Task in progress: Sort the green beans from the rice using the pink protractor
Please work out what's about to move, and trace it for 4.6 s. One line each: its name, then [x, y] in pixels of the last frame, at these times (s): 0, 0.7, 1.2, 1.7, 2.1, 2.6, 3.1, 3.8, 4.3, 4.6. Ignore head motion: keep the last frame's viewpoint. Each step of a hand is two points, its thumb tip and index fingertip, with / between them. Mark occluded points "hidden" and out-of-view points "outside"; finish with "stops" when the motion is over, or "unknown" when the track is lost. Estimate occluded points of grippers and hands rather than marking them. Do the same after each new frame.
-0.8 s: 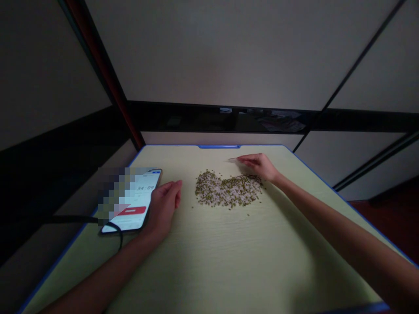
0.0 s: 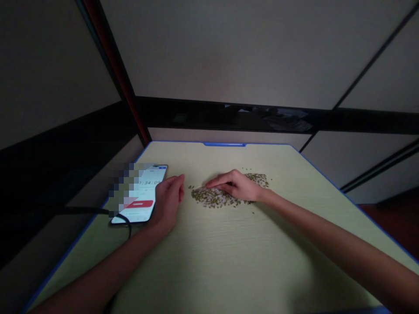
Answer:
pink transparent protractor: [204, 188] [248, 165] [250, 175] [259, 193] [287, 175] [286, 183] [286, 190] [269, 194] [240, 201] [229, 212]
pile of mixed green beans and rice: [226, 192] [230, 190] [229, 191] [233, 191] stops
right hand: [217, 186]/[204, 188] [260, 165]/[251, 163] [261, 178]/[250, 176] [278, 198]/[261, 194] [303, 177]/[295, 174] [298, 183]/[289, 181] [300, 190]/[290, 188] [281, 195]/[270, 193] [248, 202]/[236, 204] [243, 213]/[226, 214]

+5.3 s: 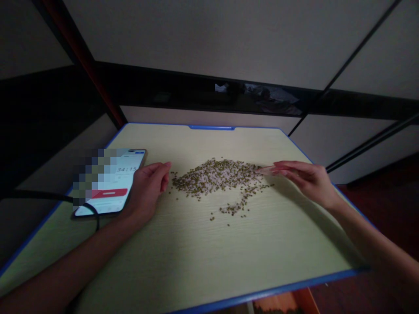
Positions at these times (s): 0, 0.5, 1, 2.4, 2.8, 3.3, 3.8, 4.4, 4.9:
pink transparent protractor: [266, 170] [269, 175] [249, 184] [273, 180] [277, 185] [275, 185] [274, 186] [277, 192] [275, 188]
right hand: [279, 173]/[272, 170] [281, 177]/[273, 176] [260, 185]/[249, 184] [281, 178]/[275, 174] [283, 182]/[277, 178] [282, 182]/[277, 179] [281, 183]/[275, 179] stops

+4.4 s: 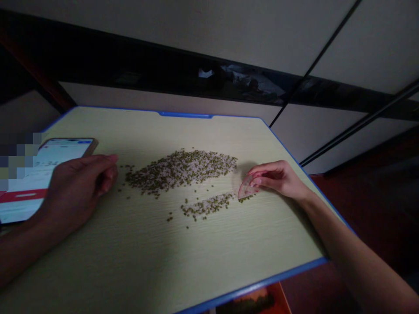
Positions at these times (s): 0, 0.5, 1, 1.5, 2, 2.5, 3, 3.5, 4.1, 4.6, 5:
pink transparent protractor: [247, 187] [246, 183] [243, 180] [244, 183] [248, 185] [245, 183] [246, 187] [243, 186] [240, 183] stops

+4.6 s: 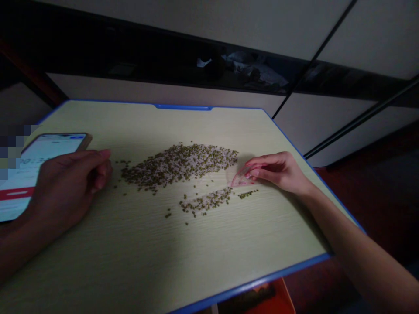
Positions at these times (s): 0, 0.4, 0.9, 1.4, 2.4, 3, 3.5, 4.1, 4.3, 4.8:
pink transparent protractor: [242, 177] [239, 175] [243, 177] [245, 181] [245, 187] [243, 177] [241, 178] [248, 179] [248, 182] [245, 179]
right hand: [251, 176]/[245, 168] [248, 175]/[243, 166] [252, 175]/[246, 168] [253, 178]/[247, 171] [251, 183]/[243, 178] [253, 174]/[247, 168] [251, 174]/[244, 169] [257, 176]/[252, 170] [257, 178]/[251, 171] [254, 177]/[248, 169]

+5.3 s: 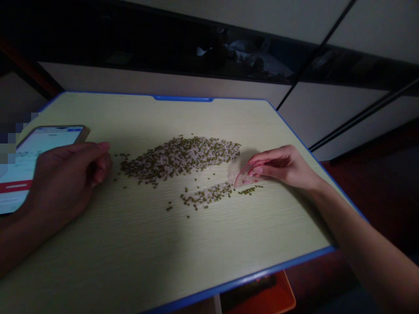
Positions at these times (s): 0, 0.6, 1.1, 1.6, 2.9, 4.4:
pink transparent protractor: [245, 177] [246, 185] [245, 176] [242, 171] [242, 178] [233, 171]
right hand: [253, 173]/[245, 166] [252, 179]/[244, 175] [253, 174]/[246, 167] [252, 170]/[246, 163] [252, 175]/[244, 168] [241, 169]/[234, 161]

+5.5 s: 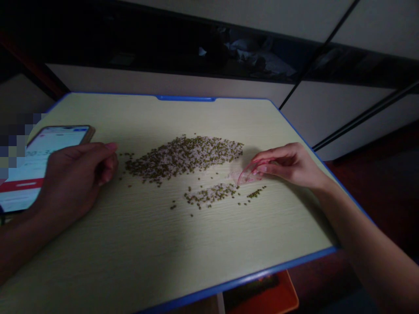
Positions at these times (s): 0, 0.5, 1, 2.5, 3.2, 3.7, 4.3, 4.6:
pink transparent protractor: [247, 175] [245, 176] [249, 185] [245, 174] [244, 175] [245, 176] [246, 175] [249, 176]

